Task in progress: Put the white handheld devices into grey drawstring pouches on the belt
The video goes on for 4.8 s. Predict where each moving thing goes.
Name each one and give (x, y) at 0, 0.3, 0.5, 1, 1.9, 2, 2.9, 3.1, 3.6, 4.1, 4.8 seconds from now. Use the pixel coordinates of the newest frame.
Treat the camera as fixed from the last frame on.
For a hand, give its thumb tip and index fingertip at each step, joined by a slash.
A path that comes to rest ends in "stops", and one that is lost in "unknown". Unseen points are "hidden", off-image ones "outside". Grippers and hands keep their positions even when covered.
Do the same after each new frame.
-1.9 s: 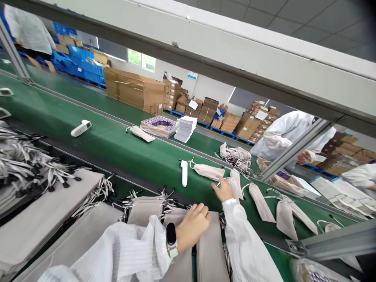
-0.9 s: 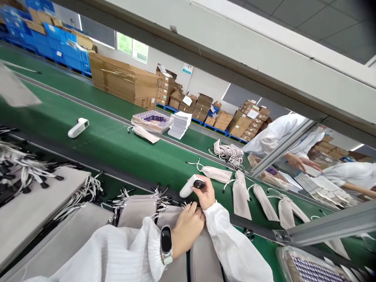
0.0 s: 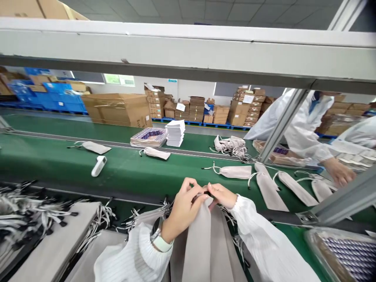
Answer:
grey drawstring pouch: (198, 239) (190, 225) (199, 222) (187, 261) (239, 193) (239, 192) (268, 193) stops
stack of grey pouches: (62, 239) (62, 239) (62, 239) (62, 239) (60, 251) (63, 248) (70, 260) (161, 256) outside (207, 260) hidden
white handheld device: (99, 165) (99, 165) (99, 165) (99, 165) (99, 165) (99, 165) (99, 165) (99, 165) (99, 165) (99, 165) (160, 177)
left hand: (204, 195)/(206, 196) (196, 187)/(195, 187) (201, 203)/(196, 215) (202, 194)/(206, 206) (73, 236)/(49, 240) (73, 238)/(46, 237) (87, 225)/(63, 225) (150, 234)/(148, 221) (202, 234)/(209, 214) (212, 216)/(213, 214) unknown
right hand: (206, 185)/(198, 199) (209, 179)/(200, 192) (222, 173)/(225, 185) (194, 227)/(187, 209) (235, 181)/(242, 174) (234, 183)/(241, 175) (236, 177)/(243, 168) (235, 177)/(243, 167) (217, 213)/(215, 206) (214, 210)/(209, 206) (171, 174)/(172, 164)

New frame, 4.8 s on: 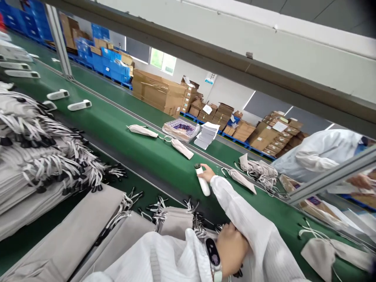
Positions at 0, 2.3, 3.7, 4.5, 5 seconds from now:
grey drawstring pouch: hidden (252, 245) outside stops
grey drawstring pouch: hidden hidden (217, 278) outside outside
right hand: (197, 176)/(200, 166) (240, 250)/(225, 224) (232, 260)/(225, 231) (219, 237)/(223, 239) (218, 238)/(223, 244)

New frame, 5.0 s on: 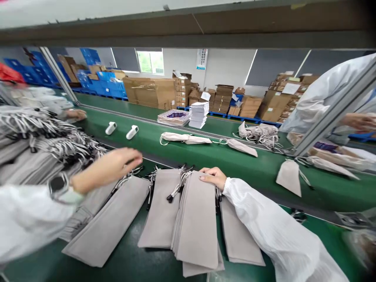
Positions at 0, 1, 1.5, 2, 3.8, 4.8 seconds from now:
white handheld device: (132, 132) (132, 132) (132, 132) (132, 132) (132, 132) (188, 142)
grey drawstring pouch: (199, 218) (199, 218) (199, 218) (199, 218) (203, 187) (205, 197)
left hand: (144, 167)/(145, 162) (152, 188)/(151, 188) (207, 173)/(207, 179) (207, 173)/(207, 180) (214, 176)/(214, 177) (213, 184)/(215, 186)

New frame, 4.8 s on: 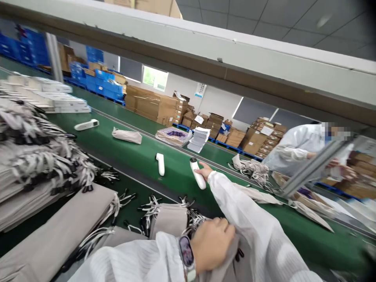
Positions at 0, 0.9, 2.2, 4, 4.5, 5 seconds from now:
grey drawstring pouch: (226, 259) (242, 266) (241, 205) (348, 256) stops
white handheld device: (160, 164) (160, 164) (160, 164) (280, 202) hidden hidden
grey drawstring pouch: hidden hidden (218, 277) (239, 275) (224, 237) (225, 236)
left hand: (231, 236)/(230, 238) (237, 209)/(235, 215) (216, 233)/(220, 231) (239, 232)/(232, 239) (226, 206)/(220, 202) (244, 201)/(249, 211)
right hand: (194, 171)/(199, 161) (257, 202)/(241, 215) (237, 198)/(238, 190) (268, 182)/(270, 177) unknown

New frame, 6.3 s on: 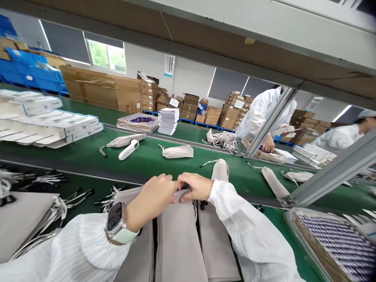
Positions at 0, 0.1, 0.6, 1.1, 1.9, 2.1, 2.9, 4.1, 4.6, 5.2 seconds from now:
white handheld device: (128, 150) (128, 150) (128, 150) (128, 150) (151, 152) (160, 156) (208, 158) hidden hidden hidden
grey drawstring pouch: (179, 237) (178, 234) (173, 240) (169, 247) (158, 250) (161, 259) (192, 233) (197, 216) (187, 235) (207, 173)
left hand: (173, 198)/(175, 192) (173, 196)/(172, 195) (171, 204)/(165, 202) (177, 219)/(173, 197) (168, 206)/(170, 197) (179, 202)/(180, 199) (192, 188)/(187, 194) (189, 188)/(178, 202) (175, 160)/(175, 172) (191, 205)/(192, 194)
right hand: (181, 203)/(178, 190) (181, 203)/(178, 190) (181, 201)/(183, 199) (180, 200)/(184, 196) (155, 161)/(156, 159) (171, 160)/(173, 153) (215, 142)/(223, 134) (212, 156)/(208, 161) (178, 198)/(168, 185) (215, 165)/(221, 164)

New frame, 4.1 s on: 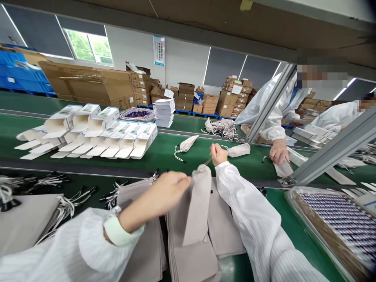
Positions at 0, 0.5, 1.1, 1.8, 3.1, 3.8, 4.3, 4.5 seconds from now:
grey drawstring pouch: (198, 204) (185, 224) (206, 162) (210, 164) (245, 166) stops
grey drawstring pouch: hidden hidden (188, 227) (188, 227) (187, 229) (186, 228) (186, 232) (188, 241)
left hand: (189, 177)/(178, 192) (171, 151)/(172, 163) (193, 194)/(193, 184) (194, 194)/(193, 182) (192, 189)/(183, 183) (190, 182)/(180, 188) (190, 189)/(186, 195) (193, 199)/(192, 203)
right hand: (210, 145)/(207, 150) (178, 189)/(167, 176) (214, 154)/(220, 152) (217, 162)/(215, 160) (189, 188)/(190, 182) (188, 188)/(195, 189) stops

